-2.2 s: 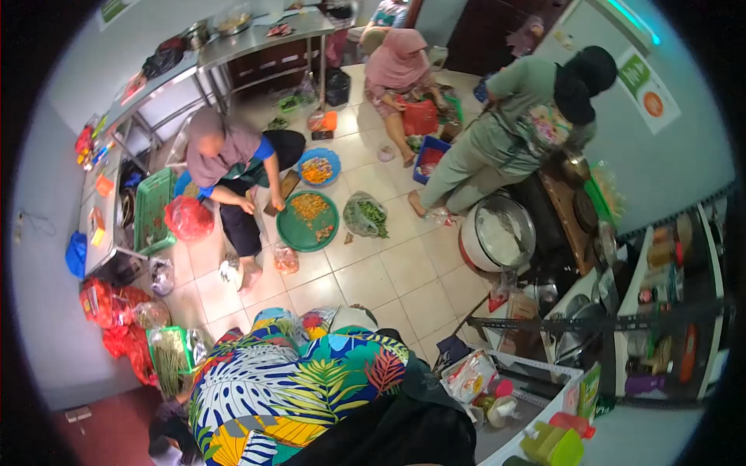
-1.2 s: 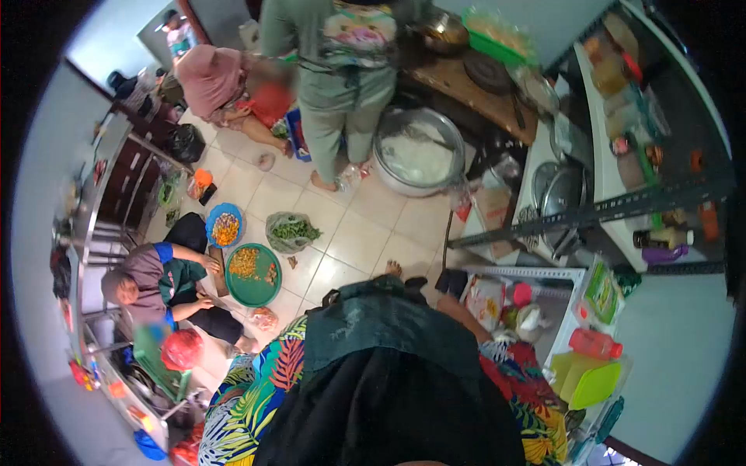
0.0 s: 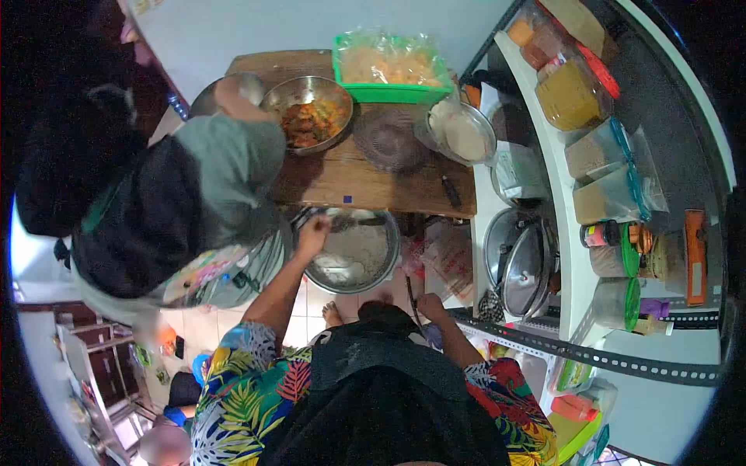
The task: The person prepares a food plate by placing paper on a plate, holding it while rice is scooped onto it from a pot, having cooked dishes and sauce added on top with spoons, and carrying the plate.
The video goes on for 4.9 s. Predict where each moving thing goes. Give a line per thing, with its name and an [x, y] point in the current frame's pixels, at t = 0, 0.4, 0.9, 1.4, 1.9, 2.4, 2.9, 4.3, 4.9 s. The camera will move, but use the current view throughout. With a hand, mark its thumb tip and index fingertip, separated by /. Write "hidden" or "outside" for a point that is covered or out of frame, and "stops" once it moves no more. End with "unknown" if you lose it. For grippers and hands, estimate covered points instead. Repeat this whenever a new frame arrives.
brown woven plate: [389, 139] [389, 139] [387, 139] [387, 140] [385, 145] [388, 156] [382, 160] [380, 168] [373, 169]
scalloped beige paper liner: [464, 134] [464, 134] [464, 134] [451, 111] [448, 117] [447, 126] [446, 128] hidden [449, 125]
left hand: [327, 223]/[323, 222] [366, 148]/[353, 148] [367, 149]/[348, 149] [368, 155]/[352, 156] [371, 159]/[363, 156] [372, 171]/[364, 168] [370, 176]/[359, 174] [361, 193]/[347, 195] [360, 192]/[346, 191]
right hand: [419, 305]/[419, 304] [451, 212]/[450, 211] [432, 104]/[435, 100] [429, 125]/[443, 110] [438, 133]/[446, 113] [449, 125]/[452, 120] [449, 123]/[452, 120] [290, 142]/[285, 138] [436, 109]/[435, 106]

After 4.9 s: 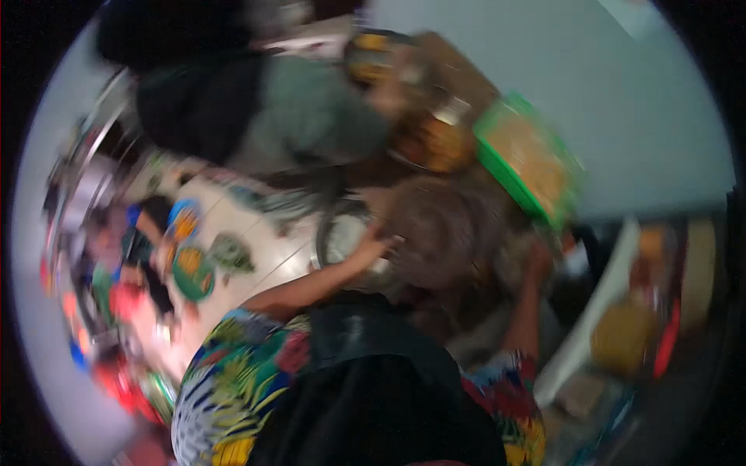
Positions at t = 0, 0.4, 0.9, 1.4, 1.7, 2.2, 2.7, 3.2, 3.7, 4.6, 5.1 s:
brown woven plate: [428, 233] [451, 242] [448, 246] hidden hidden hidden hidden hidden hidden hidden hidden
scalloped beige paper liner: [519, 261] [543, 261] [541, 228] [442, 246] [421, 236] [403, 231] [395, 233] [386, 225] [394, 238] [381, 267] [326, 279]
left hand: [399, 240]/[392, 226] [420, 236]/[423, 227] [413, 220]/[418, 224] [406, 242]/[402, 226] [395, 248]/[391, 230] [373, 246]/[375, 234] [367, 226]/[372, 231] [353, 227]/[360, 221] [358, 248]/[373, 235] [354, 264]/[355, 257] [312, 289]/[311, 282]
right hand: [525, 237]/[528, 233] [575, 253]/[577, 253] [588, 260]/[589, 251] [489, 243]/[489, 225] [456, 247]/[474, 225] [450, 240]/[469, 223] [441, 234]/[440, 234] [436, 214]/[432, 218] [445, 231]/[445, 236] [434, 311]/[433, 310] [381, 310]/[383, 310]

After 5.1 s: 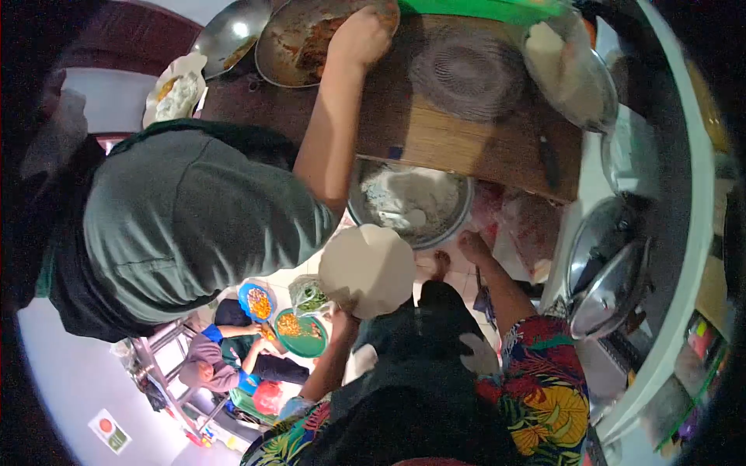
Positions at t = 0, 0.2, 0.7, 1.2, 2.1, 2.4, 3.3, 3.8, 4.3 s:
scalloped beige paper liner: [366, 271] [374, 281] [356, 287] [362, 269] [366, 200] [362, 199] [357, 201] [361, 205] [380, 205]
white rice scoop: [409, 218] [409, 218] [388, 214] [408, 222] [438, 196] [442, 198] [444, 186] [435, 198] [434, 199]
left hand: [354, 297]/[352, 288] [366, 308]/[361, 299] [349, 310]/[343, 304] [357, 292]/[354, 289] [362, 218]/[350, 213] [359, 217]/[346, 212] [357, 219]/[343, 213] [358, 219]/[344, 213] [373, 215]/[359, 207]
right hand: [461, 245]/[463, 242] [450, 226]/[453, 227] [397, 218]/[400, 215] [416, 228]/[417, 226] [451, 199]/[448, 190] [454, 188]/[454, 177] [449, 184]/[449, 180] [443, 198]/[442, 193] [440, 195]/[445, 197]

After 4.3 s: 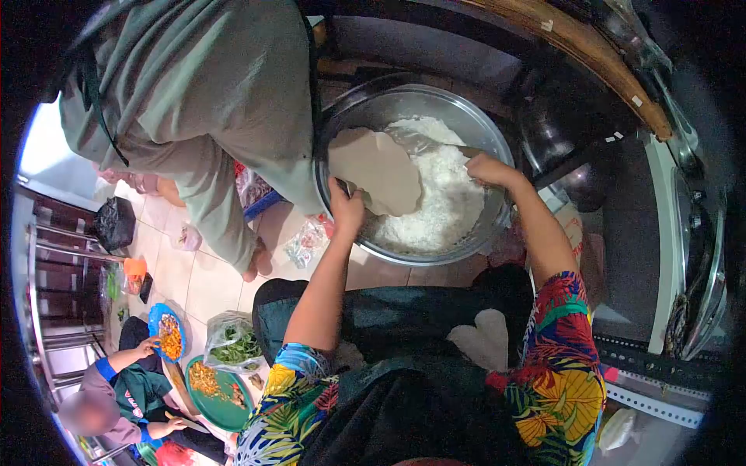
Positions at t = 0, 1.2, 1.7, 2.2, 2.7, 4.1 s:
scalloped beige paper liner: [373, 171] [399, 169] [399, 173] [403, 172] [403, 174] [394, 174]
white rice scoop: [464, 170] [426, 149] [411, 154] [402, 157] [431, 143] [410, 158]
left hand: [357, 187]/[336, 170] [381, 194]/[375, 181] [380, 196]/[377, 182] [379, 195]/[377, 181] [374, 195]/[377, 188] [369, 196]/[377, 190]
right hand: [469, 172]/[475, 178] [450, 171]/[444, 142] [436, 177]/[432, 151] [430, 173]/[423, 145] [458, 162]/[450, 136] [440, 177]/[430, 151]

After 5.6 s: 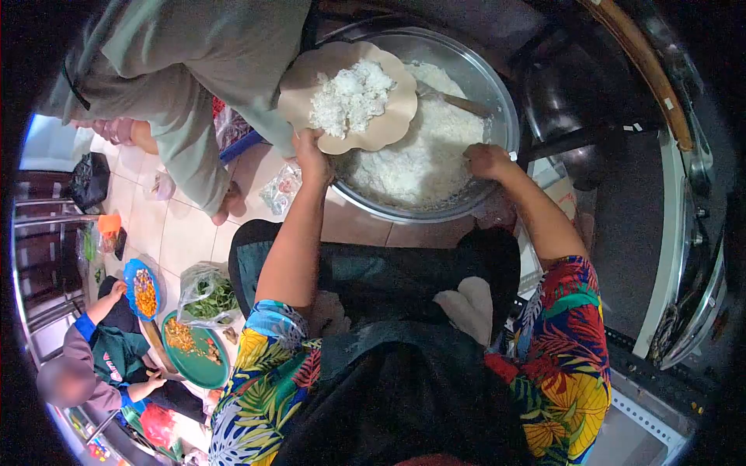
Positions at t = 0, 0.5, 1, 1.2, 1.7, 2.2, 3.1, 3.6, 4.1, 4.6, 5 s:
scalloped beige paper liner: [347, 97] [346, 96] [348, 101] [359, 108] [405, 121] [399, 115] [403, 115] [410, 113] [406, 115] [382, 103] [388, 103]
white rice scoop: [466, 160] [450, 180] [459, 158] [476, 127] [399, 99] [406, 92] [396, 126] [464, 98] [435, 105] [471, 125] [472, 137]
left hand: [311, 130]/[313, 131] [314, 132]/[313, 127] [319, 129]/[323, 127] [332, 134]/[335, 130] [370, 143]/[376, 135] [368, 143]/[371, 129] [370, 141]/[374, 130] [364, 139]/[368, 138] [366, 144]/[371, 131] [337, 128]/[349, 114] [340, 131]/[353, 119]
right hand: [469, 163]/[471, 158] [459, 182]/[460, 178] [475, 165]/[480, 165] [494, 136]/[498, 137] [432, 123]/[420, 89] [441, 125]/[431, 92] [438, 155]/[422, 118] [490, 126]/[486, 98] [465, 139]/[460, 103] [495, 146]/[501, 135] [525, 200]/[524, 200]

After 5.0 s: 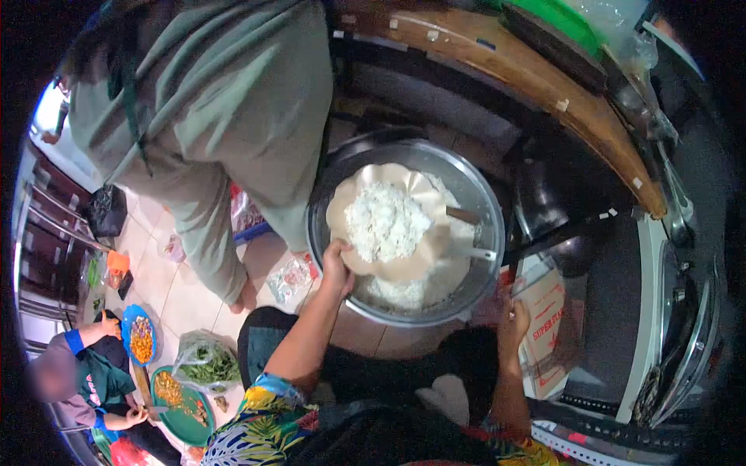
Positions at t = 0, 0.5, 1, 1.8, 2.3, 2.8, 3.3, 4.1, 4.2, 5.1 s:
scalloped beige paper liner: [388, 221] [405, 254] [434, 49] outside outside outside outside [455, 19] [454, 18] outside
left hand: [347, 244]/[358, 233] [335, 272]/[355, 264] [88, 143]/[155, 122] unknown
right hand: [507, 302]/[507, 301] [492, 373]/[496, 375] [486, 397]/[479, 394] [635, 192]/[624, 189] [629, 228]/[618, 236] [611, 251]/[599, 255] [620, 181]/[606, 177] unknown

